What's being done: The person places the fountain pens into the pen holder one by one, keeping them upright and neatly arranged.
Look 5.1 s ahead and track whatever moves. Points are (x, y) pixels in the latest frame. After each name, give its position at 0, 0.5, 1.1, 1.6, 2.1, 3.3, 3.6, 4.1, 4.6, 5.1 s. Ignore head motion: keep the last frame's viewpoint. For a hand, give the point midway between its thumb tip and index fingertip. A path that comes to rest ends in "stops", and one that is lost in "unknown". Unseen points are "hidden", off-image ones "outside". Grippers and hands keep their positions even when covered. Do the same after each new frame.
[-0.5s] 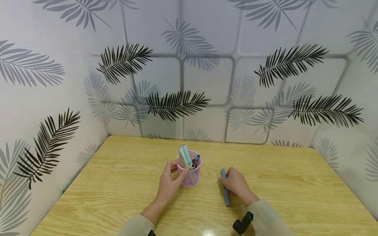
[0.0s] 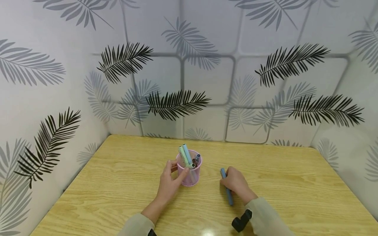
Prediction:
blue fountain pen: (227, 187) (228, 185) (227, 179) (228, 176) (228, 172) (219, 151) (217, 147) (211, 141) (207, 146) (206, 150)
right hand: (222, 175) (222, 172) (223, 165) (223, 162) (224, 157) (219, 141) (217, 138) (214, 134) (210, 139) (208, 147)

